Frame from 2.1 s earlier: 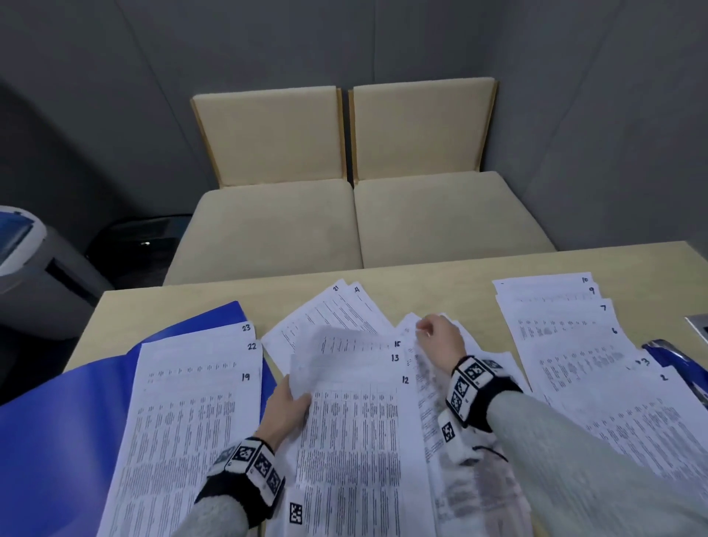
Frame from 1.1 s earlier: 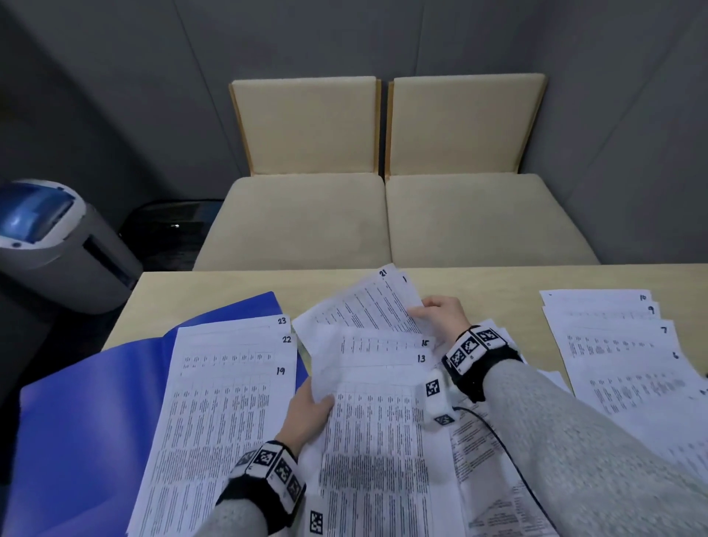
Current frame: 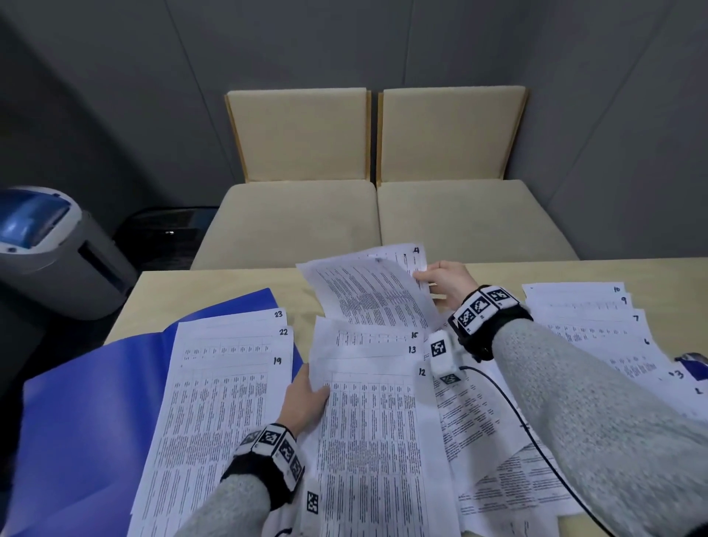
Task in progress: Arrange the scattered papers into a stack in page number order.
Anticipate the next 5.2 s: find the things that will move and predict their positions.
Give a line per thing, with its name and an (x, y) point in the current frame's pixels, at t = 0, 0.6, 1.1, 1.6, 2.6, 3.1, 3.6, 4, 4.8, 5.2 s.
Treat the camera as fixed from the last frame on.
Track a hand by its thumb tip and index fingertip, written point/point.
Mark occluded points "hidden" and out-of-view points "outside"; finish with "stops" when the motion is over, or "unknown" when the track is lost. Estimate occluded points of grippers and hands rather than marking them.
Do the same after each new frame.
printed sheet numbered 4: (393, 293) (394, 295) (470, 219) (491, 299) (513, 290) (514, 284) (454, 304) (375, 372) (370, 368) (372, 357)
printed sheets numbered 12, 13, 15: (378, 432) (369, 416) (370, 429) (368, 434) (369, 434) (372, 434) (367, 457) (359, 461) (362, 452) (364, 442)
printed sheet numbered 21: (371, 297) (342, 302) stops
left hand: (326, 385)/(320, 368) (324, 369)/(321, 349) (324, 370)/(313, 345) (350, 384)/(338, 347) (349, 392)/(339, 353) (347, 394)/(354, 319) (337, 399)/(336, 380) (337, 403)/(343, 393) (333, 383)/(343, 365) (332, 384)/(343, 369)
right hand: (414, 276)/(426, 273) (413, 280)/(409, 286) (525, 225)/(529, 218) (564, 319)/(566, 318) (572, 320)/(578, 316) (568, 318)/(571, 314) (512, 313)/(516, 313) (425, 374)/(426, 372) (426, 381)/(430, 376) (421, 374)/(427, 374)

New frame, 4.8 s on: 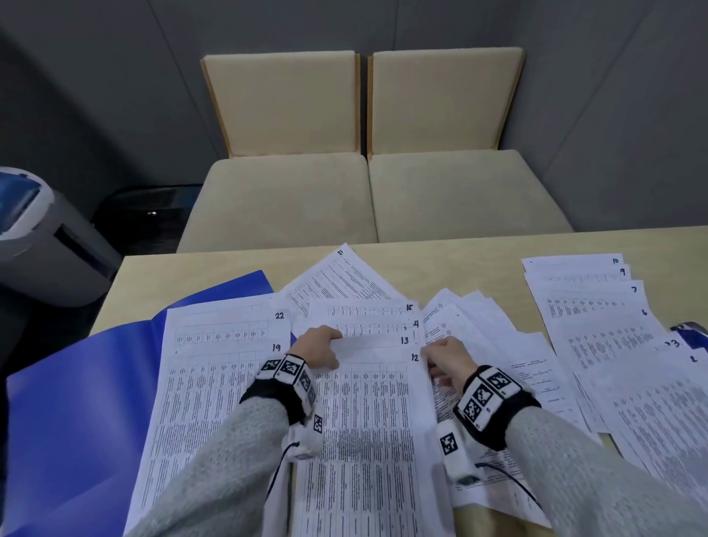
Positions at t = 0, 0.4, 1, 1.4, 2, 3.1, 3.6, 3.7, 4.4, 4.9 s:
printed sheet numbered 4: (371, 349) (371, 338) (463, 332) (523, 348) (549, 355) (636, 411) (642, 371) stops
printed sheets numbered 12, 13, 15: (365, 432) (366, 422) (375, 426) (374, 419) (374, 419) (374, 419) (374, 419) (374, 419) (394, 437) (389, 436)
printed sheet numbered 16: (454, 332) (454, 332) (454, 332) (454, 332) (454, 332) (454, 332) (454, 332) (454, 332) (454, 332) (465, 383)
printed sheets numbered 2, 3: (664, 419) (664, 419) (664, 419) (664, 419) (663, 464) outside outside (696, 461) stops
left hand: (333, 365)/(342, 346) (332, 367)/(342, 350) (340, 349)/(333, 324) (515, 320)/(471, 299) (526, 326)/(511, 324) (624, 412)/(619, 413) (596, 377)/(592, 397) (544, 361)/(544, 370) (379, 384)/(355, 336) (370, 367)/(373, 348)
right hand: (427, 359)/(431, 354) (421, 353)/(428, 353) (541, 308)/(540, 300) (602, 313)/(605, 306) (673, 404)/(625, 347) (682, 402)/(688, 390) (665, 397)/(628, 352) (611, 369)/(592, 350) (523, 406)/(542, 398) (515, 395)/(516, 393)

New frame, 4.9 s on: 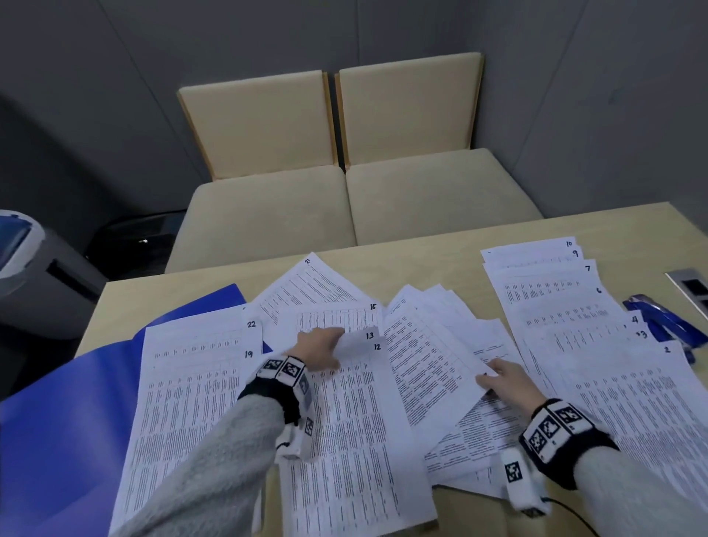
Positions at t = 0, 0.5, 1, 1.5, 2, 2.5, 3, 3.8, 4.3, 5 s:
printed sheets numbered 12, 13, 15: (352, 426) (337, 407) (338, 407) (342, 417) (394, 439) (393, 433) (385, 428) (219, 504) (202, 520) (191, 497)
printed sheet numbered 16: (426, 371) (421, 376) (427, 377) (423, 375) (400, 346) (404, 337) (394, 315) (213, 383) (207, 393) (206, 390)
printed sheet numbered 24: (470, 426) (470, 426) (470, 426) (470, 426) (470, 426) (470, 426) (470, 426) (470, 426) (470, 426) (454, 400)
left hand: (337, 364)/(340, 347) (333, 347)/(346, 284) (336, 350)/(345, 310) (334, 344)/(338, 312) (392, 351)/(401, 329) (389, 354)/(403, 309) (356, 343)/(329, 323) (157, 452)/(161, 426) (149, 465)/(126, 450) (410, 404)/(397, 347)
right hand: (476, 378)/(477, 377) (477, 379)/(493, 351) (478, 383)/(483, 370) (474, 385)/(473, 368) (446, 328)/(435, 316) (425, 359)/(429, 343) (438, 356)/(429, 344) (357, 369)/(356, 358) (385, 375)/(374, 364) (529, 382)/(520, 360)

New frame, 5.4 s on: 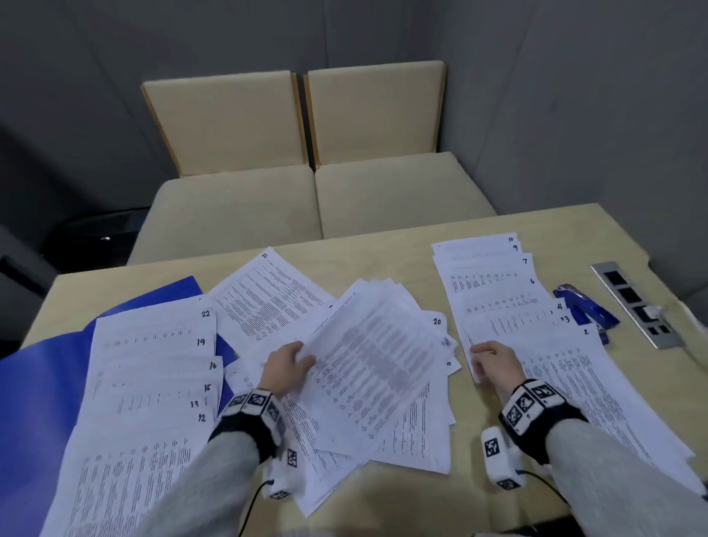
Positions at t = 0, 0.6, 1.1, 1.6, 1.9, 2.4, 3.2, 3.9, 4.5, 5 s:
printed sheet numbered 24: (365, 371) (341, 377) (332, 361) (328, 353) (319, 335) (308, 334) (302, 318) (236, 326) stops
printed sheet numbered 20: (418, 404) (418, 392) (406, 374) (414, 364) (425, 314) (402, 331) (335, 373) (322, 374) (304, 331) (211, 288)
left hand: (314, 354)/(304, 345) (290, 402)/(282, 391) (280, 360)/(281, 361) (283, 354)/(278, 356) (270, 360)/(276, 357) (274, 362)/(282, 344) (282, 352)/(281, 358) (180, 353)/(187, 331) (170, 351)/(179, 343) (160, 355)/(171, 354)
right hand: (479, 361)/(468, 353) (432, 339)/(440, 337) (438, 327)/(442, 333) (447, 321)/(449, 319) (486, 282)/(480, 277) (455, 290)/(449, 289) (380, 326)/(375, 321) (384, 329)/(373, 324) (380, 299)/(375, 294) (290, 270)/(288, 258)

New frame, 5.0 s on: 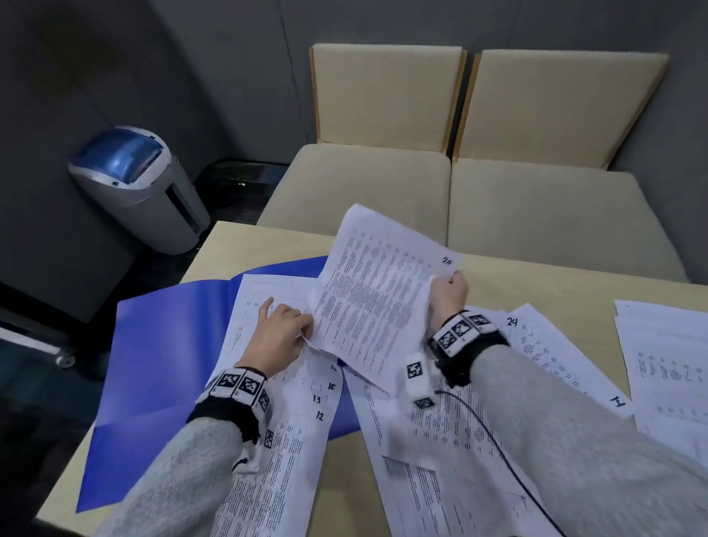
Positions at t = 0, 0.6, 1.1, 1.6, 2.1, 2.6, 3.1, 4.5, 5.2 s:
printed sheet numbered 21: (395, 303) (395, 303) (395, 303) (395, 303) (395, 303) (395, 303) (421, 298) (416, 265) (438, 379)
printed sheet numbered 20: (378, 297) (340, 333) (320, 382) (329, 402) stops
left hand: (295, 335)/(305, 336) (289, 330)/(298, 331) (302, 328)/(308, 325) (307, 329)/(312, 327) (343, 323)/(351, 311) (405, 347)/(367, 334) (420, 337)/(375, 325) (375, 266)/(377, 260) (353, 316)/(353, 317)
right hand: (439, 285)/(438, 270) (388, 311)/(393, 293) (342, 347)/(346, 337) (384, 373)/(397, 335) (451, 343)/(458, 318) (513, 411)/(546, 398) (509, 413)/(538, 401) (513, 417)/(554, 391) (496, 351)/(490, 336)

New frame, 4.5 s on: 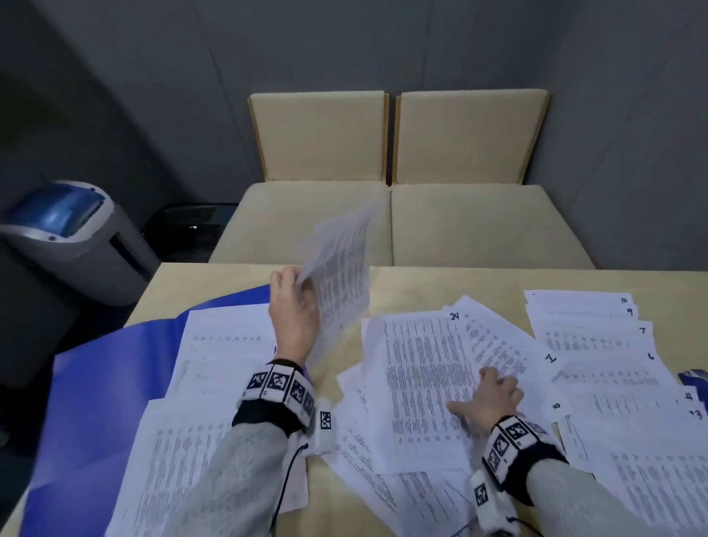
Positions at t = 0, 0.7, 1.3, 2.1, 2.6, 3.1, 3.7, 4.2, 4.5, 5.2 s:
printed sheet numbered 21: (337, 277) (373, 379) (370, 278) (334, 291) (261, 371) (243, 360) (234, 341) (245, 310) stops
printed sheet numbered 24: (420, 390) (420, 390) (420, 390) (420, 390) (420, 390) (420, 390) (420, 390) (420, 390) (427, 389) (384, 284)
printed sheet numbered 20: (272, 414) (272, 414) (272, 414) (268, 392) (262, 394) (265, 396) (269, 384) (249, 345) stops
left hand: (305, 283)/(306, 278) (295, 334)/(297, 335) (268, 337)/(265, 341) (243, 347)/(255, 341) (233, 345)/(245, 346) (249, 349)/(255, 341) (254, 350)/(259, 342) (326, 317)/(331, 304) (377, 337)/(377, 308) (260, 300)/(272, 286)
right hand: (449, 405)/(481, 376) (425, 347)/(421, 334) (410, 292)/(413, 281) (377, 303)/(375, 292) (311, 362)/(304, 365) (296, 360)/(293, 372) (296, 324)/(296, 323) (428, 312)/(422, 308) (491, 345)/(490, 349) (429, 291)/(424, 287)

